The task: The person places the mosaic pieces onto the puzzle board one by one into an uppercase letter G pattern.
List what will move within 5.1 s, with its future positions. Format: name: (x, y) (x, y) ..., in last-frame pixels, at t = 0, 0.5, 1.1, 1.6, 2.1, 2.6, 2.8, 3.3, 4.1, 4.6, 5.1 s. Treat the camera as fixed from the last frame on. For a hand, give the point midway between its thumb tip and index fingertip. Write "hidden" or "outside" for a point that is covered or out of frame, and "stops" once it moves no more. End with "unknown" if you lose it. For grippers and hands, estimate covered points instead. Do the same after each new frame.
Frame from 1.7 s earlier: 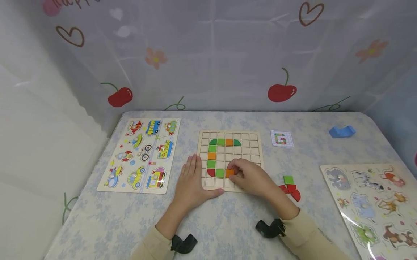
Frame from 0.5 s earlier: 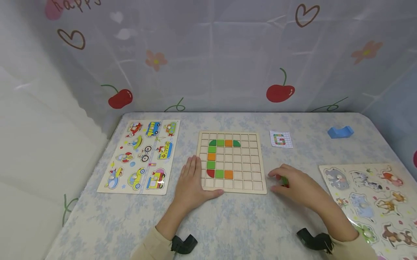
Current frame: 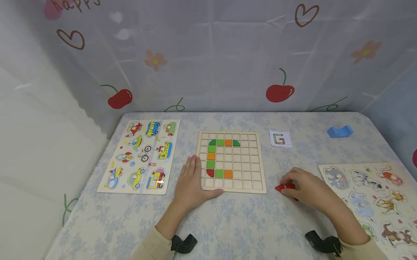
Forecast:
red quarter-circle tile: (280, 188) (279, 188) (266, 179) (240, 174) stops
light green square tile: (287, 179) (287, 179) (287, 179) (287, 179) (287, 179) (287, 179) (287, 179) (288, 178) (239, 166) stops
right hand: (282, 190) (278, 191) (266, 182) (240, 176) (238, 177) (271, 175) (284, 179) (286, 180) (239, 167) (237, 167) (264, 168)

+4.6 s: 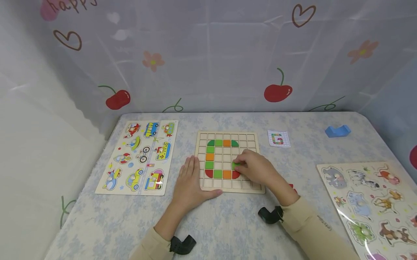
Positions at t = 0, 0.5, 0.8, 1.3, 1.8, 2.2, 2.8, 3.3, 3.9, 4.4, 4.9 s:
red quarter-circle tile: (291, 186) (291, 186) (291, 186) (287, 186) (284, 182) (277, 176) (239, 156) (235, 157) stops
red quarter-circle tile: (293, 195) (293, 195) (293, 195) (293, 195) (293, 195) (293, 195) (293, 195) (293, 195) (293, 195) (293, 193) (284, 183)
right hand: (236, 167) (262, 168) (287, 183) (286, 187) (282, 184) (275, 177) (238, 157) (234, 159) (263, 166) (293, 195) (284, 185)

